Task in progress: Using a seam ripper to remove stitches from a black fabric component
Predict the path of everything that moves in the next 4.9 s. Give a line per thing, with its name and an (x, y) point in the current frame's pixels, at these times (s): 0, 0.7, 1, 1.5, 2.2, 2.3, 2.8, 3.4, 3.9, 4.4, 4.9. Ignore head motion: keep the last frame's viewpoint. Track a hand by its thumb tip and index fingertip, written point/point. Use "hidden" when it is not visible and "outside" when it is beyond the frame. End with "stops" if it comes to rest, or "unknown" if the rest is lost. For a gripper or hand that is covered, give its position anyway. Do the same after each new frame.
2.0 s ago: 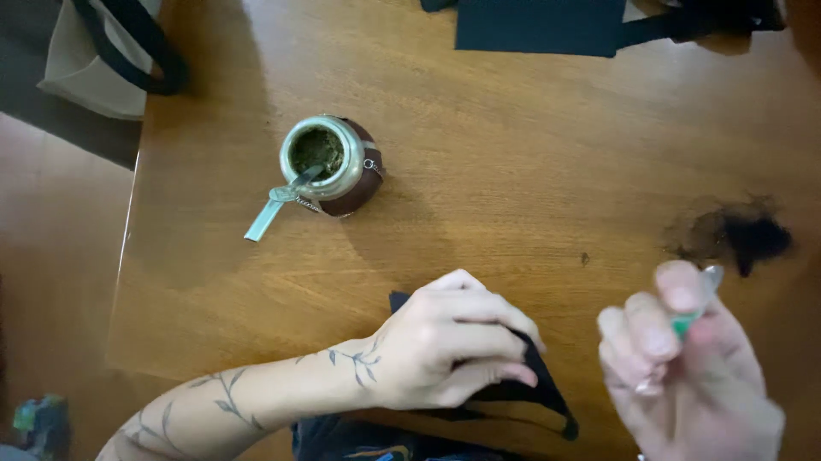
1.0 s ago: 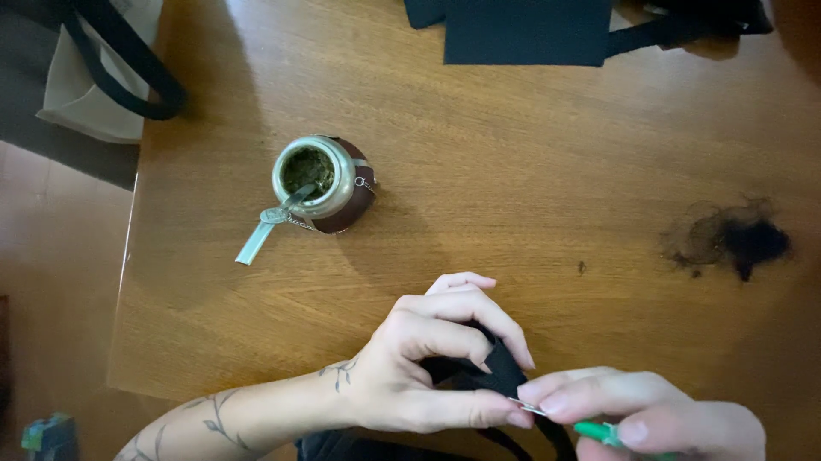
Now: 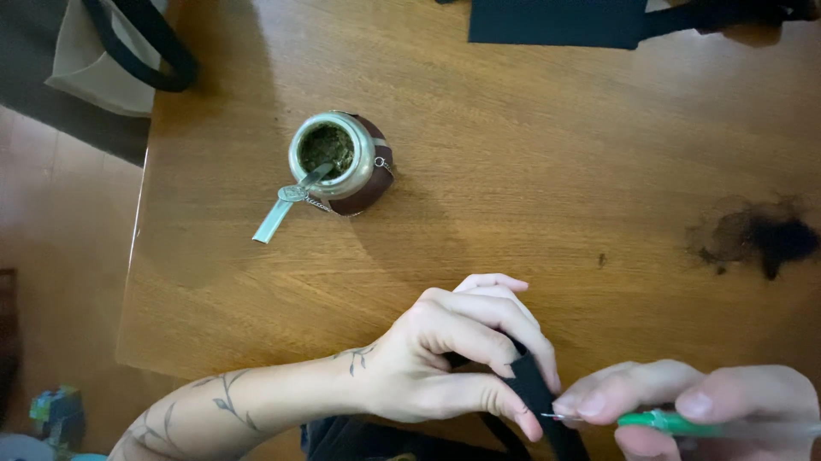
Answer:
green and clear seam ripper: (673, 423) (619, 363) (603, 350) (630, 372) (669, 390) (667, 389) (654, 380) (654, 378) (653, 383) (647, 383) (623, 372)
left hand: (524, 424)/(527, 421) (520, 425)/(514, 409) (524, 421)/(517, 405) (544, 403)/(531, 386) (532, 426)/(526, 409) (532, 426)/(517, 407) (533, 426)/(519, 404) (535, 430)/(517, 403) (532, 428)/(520, 404) (530, 428)/(524, 405) (535, 417)/(535, 402)
right hand: (663, 446)/(691, 410) (609, 387)/(625, 355) (601, 367)/(598, 344) (635, 393)/(635, 368) (642, 403)/(665, 378) (638, 402)/(663, 377) (627, 395)/(652, 374) (637, 397)/(656, 368) (630, 397)/(656, 372) (623, 399)/(649, 373) (627, 392)/(625, 365)

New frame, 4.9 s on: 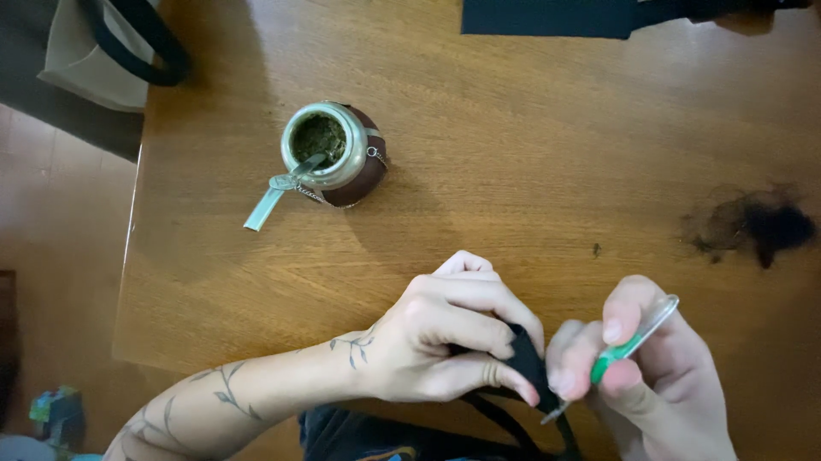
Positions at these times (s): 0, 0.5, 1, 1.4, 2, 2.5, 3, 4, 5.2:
green and clear seam ripper: (616, 353) (650, 367) (647, 367) (621, 338) (721, 329) (603, 372) (666, 380) (799, 396) (655, 378)
black fabric piece with strap: (526, 362) (524, 364) (522, 364) (522, 365) (522, 371) (529, 397) (536, 393) (547, 398) (552, 396)
left hand: (528, 400)/(529, 387) (525, 408)/(488, 381) (524, 408)/(489, 382) (524, 410)/(495, 379) (533, 370)/(515, 353) (539, 395)/(523, 370) (541, 424)/(527, 400) (529, 398)/(532, 386) (545, 390)/(546, 374)
right hand: (619, 372)/(618, 347) (631, 386)/(658, 356) (625, 389)/(650, 357) (614, 355)/(617, 332) (683, 349)/(679, 325) (577, 353)/(562, 371) (676, 303)/(668, 315) (780, 399)/(716, 348) (626, 335)/(604, 372)

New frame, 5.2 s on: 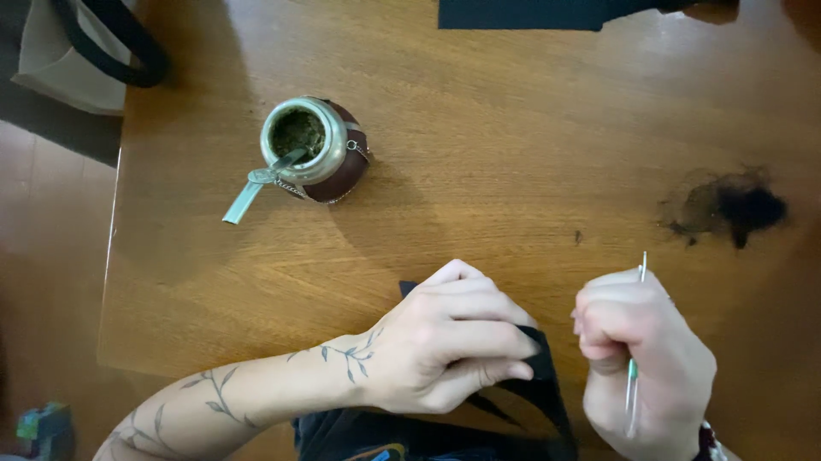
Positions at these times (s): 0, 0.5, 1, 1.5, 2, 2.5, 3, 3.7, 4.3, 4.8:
green and clear seam ripper: (634, 359) (618, 358) (661, 333) (774, 251) (757, 297) (726, 386) (656, 381) (656, 369) (626, 362) (602, 335)
black fabric piece with strap: (536, 382) (516, 399) (434, 356) (487, 366) (528, 378) (552, 387) (536, 390) (539, 396) (534, 400) (498, 389)
left hand: (529, 376)/(529, 360) (523, 369)/(518, 367) (463, 302)/(443, 310) (500, 323)/(478, 340) (529, 352)/(519, 368) (528, 384)/(528, 376) (517, 395)/(533, 388) (517, 402)/(527, 397) (515, 402)/(527, 394) (512, 351)/(517, 350)
right hand: (605, 318)/(586, 356) (580, 355)/(575, 363) (608, 323)/(595, 334) (760, 227)/(736, 209) outside (682, 420)/(709, 381) (596, 402)/(629, 377) (587, 384)/(657, 353) (589, 390)/(620, 353) (609, 357)/(597, 326)

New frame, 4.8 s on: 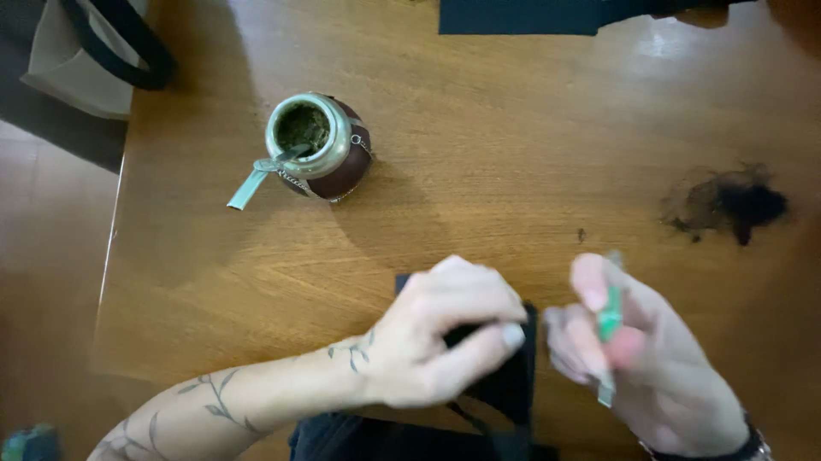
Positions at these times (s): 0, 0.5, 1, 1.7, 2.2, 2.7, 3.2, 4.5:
green and clear seam ripper: (609, 320) (645, 377) (698, 382) (778, 274) (751, 321) (671, 364) (653, 360) (607, 327)
black fabric piece with strap: (503, 378) (494, 401) (499, 429) (495, 359) (482, 284) (529, 318) (521, 318) (519, 327)
left hand: (517, 338)/(522, 339) (515, 358)/(509, 372) (532, 400)/(517, 411) (508, 309)/(501, 341) (518, 313)/(528, 326) (523, 359)/(513, 377) (515, 370)/(530, 395) (518, 370)/(521, 396)
right hand: (617, 339)/(604, 313) (583, 369)/(586, 331) (642, 347)/(638, 347) (778, 287)/(747, 291) (721, 340)/(763, 305) (653, 387)/(675, 349) (634, 383)/(657, 352) (610, 343)/(614, 326)

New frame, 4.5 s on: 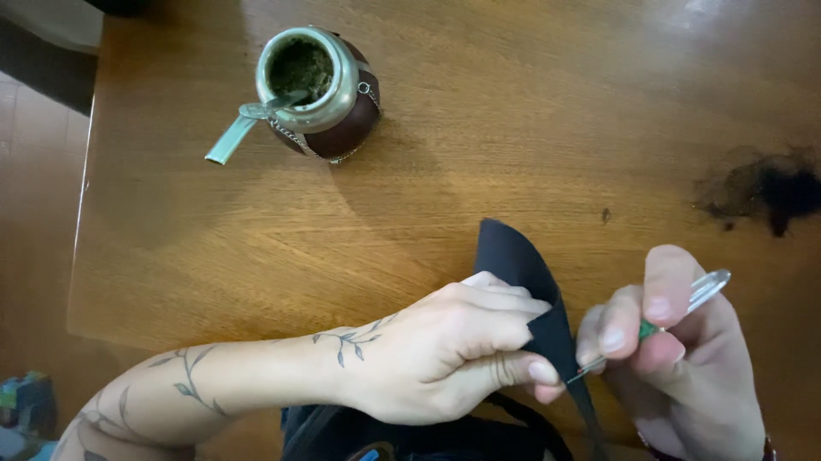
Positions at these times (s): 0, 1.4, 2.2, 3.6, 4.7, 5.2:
green and clear seam ripper: (650, 327) (702, 376) (624, 322) (707, 369) (645, 302) (660, 304)
black fabric piece with strap: (545, 320) (551, 325) (551, 335) (542, 312) (546, 308) (548, 304)
left hand: (545, 372)/(542, 396) (544, 368)/(550, 393) (553, 380)/(557, 392) (547, 369)/(557, 384) (549, 364)/(546, 378) (544, 346)/(539, 366)
right hand: (656, 347)/(656, 325) (688, 399)/(726, 363) (637, 344)/(625, 311) (686, 386)/(740, 360) (645, 325)/(646, 295) (676, 324)/(655, 293)

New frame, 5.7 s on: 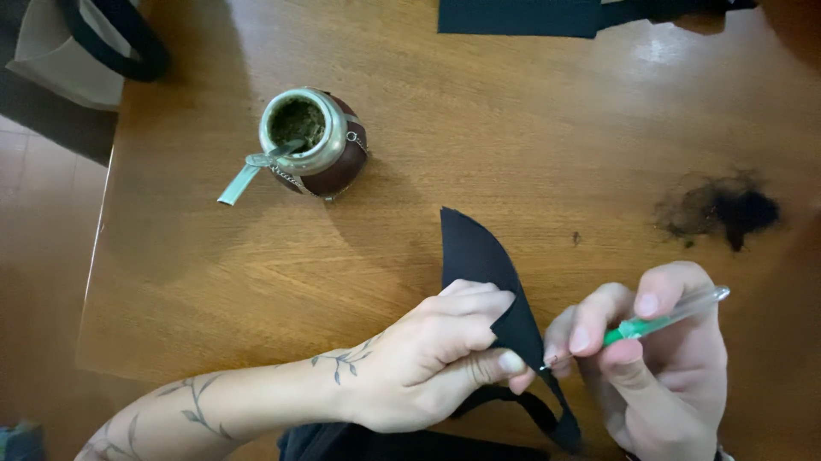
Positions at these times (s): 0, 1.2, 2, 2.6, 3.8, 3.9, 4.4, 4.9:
green and clear seam ripper: (635, 328) (605, 319) (728, 334) (768, 239) (602, 306) (587, 284) (681, 315) (616, 306)
black fabric piece with strap: (513, 320) (515, 312) (513, 303) (484, 324) (497, 349) (494, 338) (497, 303) (494, 289)
left hand: (517, 366)/(513, 385) (516, 361)/(507, 381) (522, 338)/(525, 363) (478, 300)/(418, 339) (516, 323)/(508, 314) (522, 360)/(526, 336) (516, 353)/(526, 354) (515, 343)/(517, 353)
right hand: (622, 352)/(645, 320) (618, 332)/(604, 310) (675, 320)/(680, 303) (743, 230)/(711, 222) (533, 339)/(575, 332) (527, 326)/(534, 301) (637, 337)/(600, 329) (581, 324)/(612, 298)

